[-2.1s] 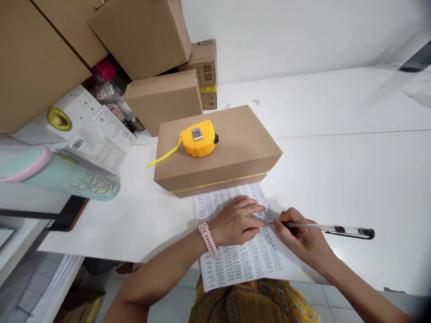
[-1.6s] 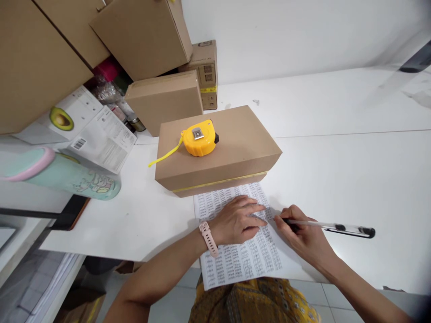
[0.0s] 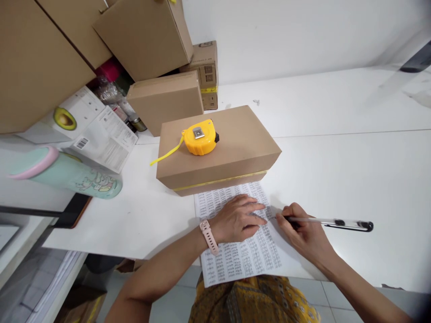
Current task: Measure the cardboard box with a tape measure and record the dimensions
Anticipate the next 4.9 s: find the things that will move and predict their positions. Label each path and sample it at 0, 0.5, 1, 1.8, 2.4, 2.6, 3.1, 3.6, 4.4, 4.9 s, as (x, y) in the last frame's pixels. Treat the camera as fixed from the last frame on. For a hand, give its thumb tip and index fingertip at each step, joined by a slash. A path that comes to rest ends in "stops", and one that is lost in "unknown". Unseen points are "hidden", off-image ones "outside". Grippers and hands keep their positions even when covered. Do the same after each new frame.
yellow tape measure: (201, 137) (201, 137) (201, 137) (201, 137) (201, 137) (201, 137) (199, 138) (196, 141) (172, 161) (174, 146)
black and clear pen: (323, 222) (322, 220) (323, 220) (323, 220) (323, 219) (330, 236) (293, 221) (303, 231) stops
left hand: (258, 225)/(265, 224) (258, 225)/(265, 224) (258, 225)/(265, 224) (259, 229)/(268, 226) (261, 234)/(270, 227) (260, 232)/(269, 227) (213, 169)/(213, 154) (213, 148)/(179, 121) (152, 174)/(163, 152) (153, 131)/(155, 136)
right hand: (277, 215)/(284, 224) (277, 215)/(285, 224) (277, 215)/(284, 223) (278, 214)/(286, 222) (279, 213)/(288, 222) (290, 207)/(287, 202) (296, 207)/(279, 188) (306, 206)/(298, 188) (295, 132)/(286, 154) (246, 107)/(255, 120)

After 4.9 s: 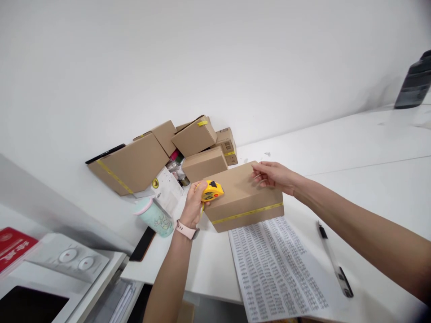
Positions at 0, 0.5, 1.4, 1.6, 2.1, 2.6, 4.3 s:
yellow tape measure: (212, 191) (215, 190) (189, 198) (190, 200) (191, 202) (191, 203) (253, 208)
left hand: (209, 181)/(207, 184) (211, 182)/(209, 182) (189, 187)/(191, 193) (188, 189)/(190, 195) (187, 191)/(191, 196) (187, 195)/(193, 197) (235, 190)/(246, 196)
right hand: (249, 166)/(255, 172) (239, 167)/(245, 179) (256, 171)/(271, 178) (256, 172)/(269, 179) (256, 172)/(267, 180) (256, 174)/(271, 179) (235, 163)/(233, 167)

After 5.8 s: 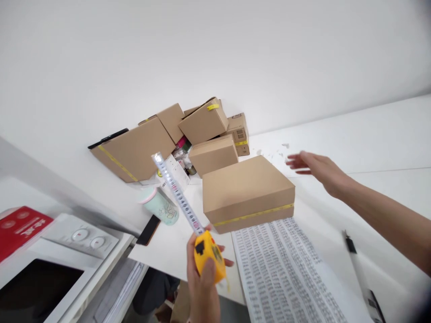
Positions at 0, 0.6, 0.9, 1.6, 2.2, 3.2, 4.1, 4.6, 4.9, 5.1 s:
yellow tape measure: (209, 256) (193, 209) (235, 227) (288, 227) (305, 240) (238, 234) (206, 234) (240, 190) (237, 190) (236, 189)
black and clear pen: (360, 275) (360, 275) (360, 275) (360, 275) (360, 275) (360, 275) (360, 275) (370, 285) (382, 293) (430, 273)
cardboard box with yellow tape stripe: (248, 193) (255, 188) (252, 188) (251, 190) (250, 193) (248, 192) (252, 194) (253, 191) stops
left hand: (210, 249)/(204, 231) (188, 202)/(196, 197) (229, 213)/(240, 209) (277, 201)/(287, 209) (290, 217)/(301, 220) (249, 250)/(225, 211) (204, 229)/(206, 216) (249, 202)/(239, 173) (260, 218)/(259, 199) outside/(313, 277)
right hand: (297, 153)/(286, 159) (274, 161)/(276, 153) (266, 158)/(264, 150) unknown

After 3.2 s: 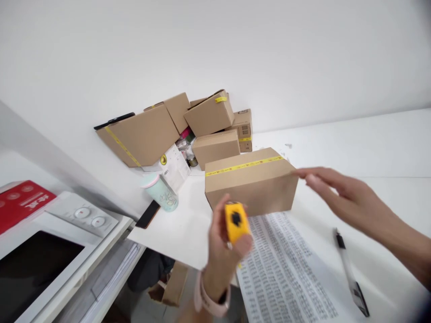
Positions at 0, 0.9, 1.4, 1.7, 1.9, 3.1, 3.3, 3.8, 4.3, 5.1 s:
yellow tape measure: (236, 223) (204, 221) (242, 182) (239, 182) stops
black and clear pen: (350, 270) (350, 270) (355, 273) (363, 278) (404, 259) (351, 262) (349, 263) (349, 263) (349, 260) (351, 260)
left hand: (249, 233)/(228, 199) (205, 215)/(206, 204) (250, 193)/(244, 165) (260, 208)/(262, 190) outside/(303, 263) (315, 298)/(315, 283) (314, 298)/(314, 281) (313, 294)/(314, 280) stops
right hand: (304, 179)/(289, 177) (295, 203)/(293, 191) (327, 242)/(345, 250) (342, 241)/(336, 244) (379, 251)/(357, 244) (305, 257)/(314, 265) stops

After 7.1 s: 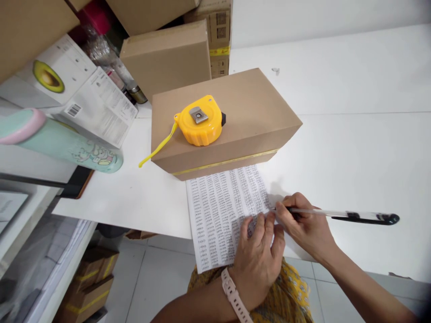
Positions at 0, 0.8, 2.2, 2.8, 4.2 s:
yellow tape measure: (200, 120) (200, 120) (200, 120) (200, 120) (93, 141)
black and clear pen: (337, 214) (338, 214) (324, 221) (290, 211) (402, 288)
left hand: (277, 240)/(279, 226) (276, 240)/(279, 226) (277, 243)/(280, 228) (206, 137)/(156, 67) (71, 115)/(92, 109)
right hand: (277, 204)/(285, 213) (278, 203)/(286, 212) (298, 194)/(290, 184) (308, 198)/(290, 179) (323, 42)/(314, 78)

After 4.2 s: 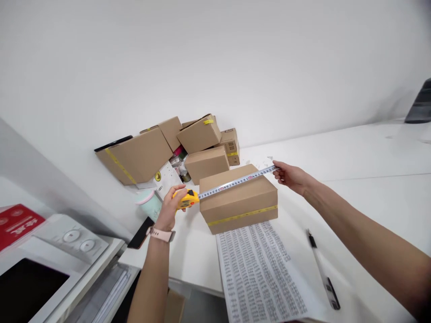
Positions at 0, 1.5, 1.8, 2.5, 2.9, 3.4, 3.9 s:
yellow tape measure: (187, 198) (192, 200) (251, 246) (255, 226) (253, 226) (250, 225) (192, 240)
left hand: (189, 190)/(186, 187) (194, 194)/(201, 189) (247, 229)/(253, 227) (246, 207)/(256, 212) (244, 208)/(255, 217) (243, 207)/(255, 215) (192, 229)/(188, 220)
right hand: (269, 162)/(274, 171) (252, 163)/(258, 172) (226, 167)/(234, 173) (227, 169)/(233, 171) (227, 169)/(233, 171) (226, 168)/(233, 171) (272, 161)/(267, 169)

